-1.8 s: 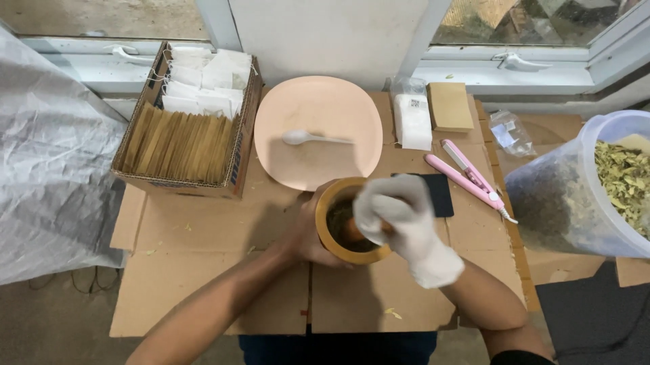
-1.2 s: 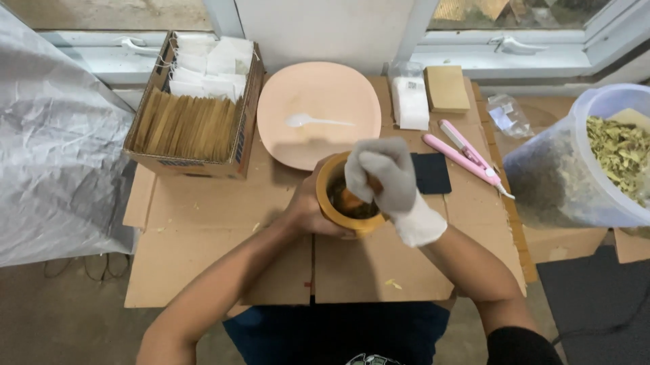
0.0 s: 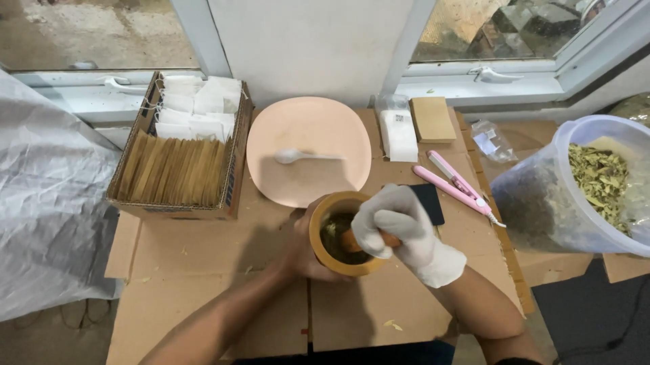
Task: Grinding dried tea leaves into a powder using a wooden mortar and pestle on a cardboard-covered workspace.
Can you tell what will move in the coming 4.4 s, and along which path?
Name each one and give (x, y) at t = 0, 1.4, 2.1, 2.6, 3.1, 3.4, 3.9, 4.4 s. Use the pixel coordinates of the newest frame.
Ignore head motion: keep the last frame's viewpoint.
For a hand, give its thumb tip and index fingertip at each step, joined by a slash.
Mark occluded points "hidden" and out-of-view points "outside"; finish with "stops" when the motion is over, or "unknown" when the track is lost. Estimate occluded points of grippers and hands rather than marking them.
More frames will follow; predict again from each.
wooden pestle: (369, 239) (362, 242) (367, 240) (361, 236) (370, 239) (364, 235) (366, 238) (357, 230)
left hand: (363, 274)/(329, 192) (351, 282)/(333, 193) (353, 278)/(316, 185) (350, 283)/(331, 193) stops
right hand: (367, 220)/(372, 250) (361, 214)/(359, 250) (373, 213)/(372, 248) (363, 206)/(362, 241) (376, 210)/(375, 244) (373, 203)/(368, 234) (373, 208)/(367, 240) (364, 198)/(357, 226)

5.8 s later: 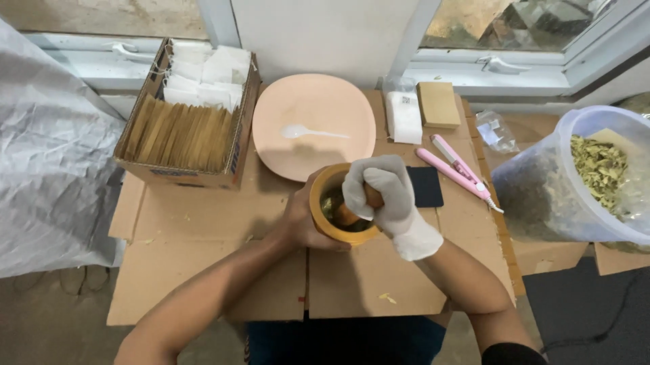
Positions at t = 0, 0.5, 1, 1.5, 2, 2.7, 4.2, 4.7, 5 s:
right hand: (362, 173)/(356, 204) (367, 175)/(362, 211) (376, 174)/(372, 214) (369, 163)/(366, 206) (359, 168)/(357, 209) (370, 162)/(367, 198) stops

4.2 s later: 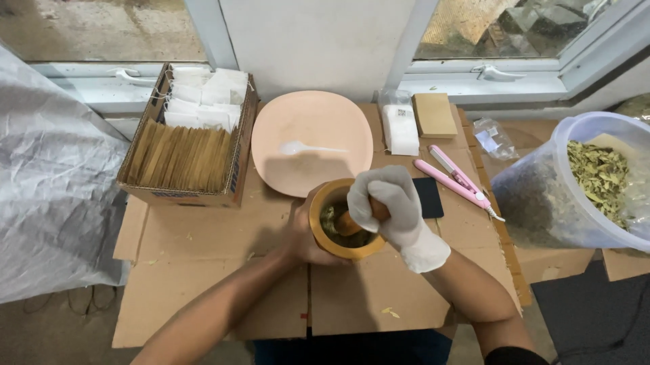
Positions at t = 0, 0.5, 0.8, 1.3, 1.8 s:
right hand: (367, 187)/(363, 219) (360, 189)/(360, 222) (364, 188)/(360, 217) (358, 188)/(356, 218) (371, 205)/(378, 230)

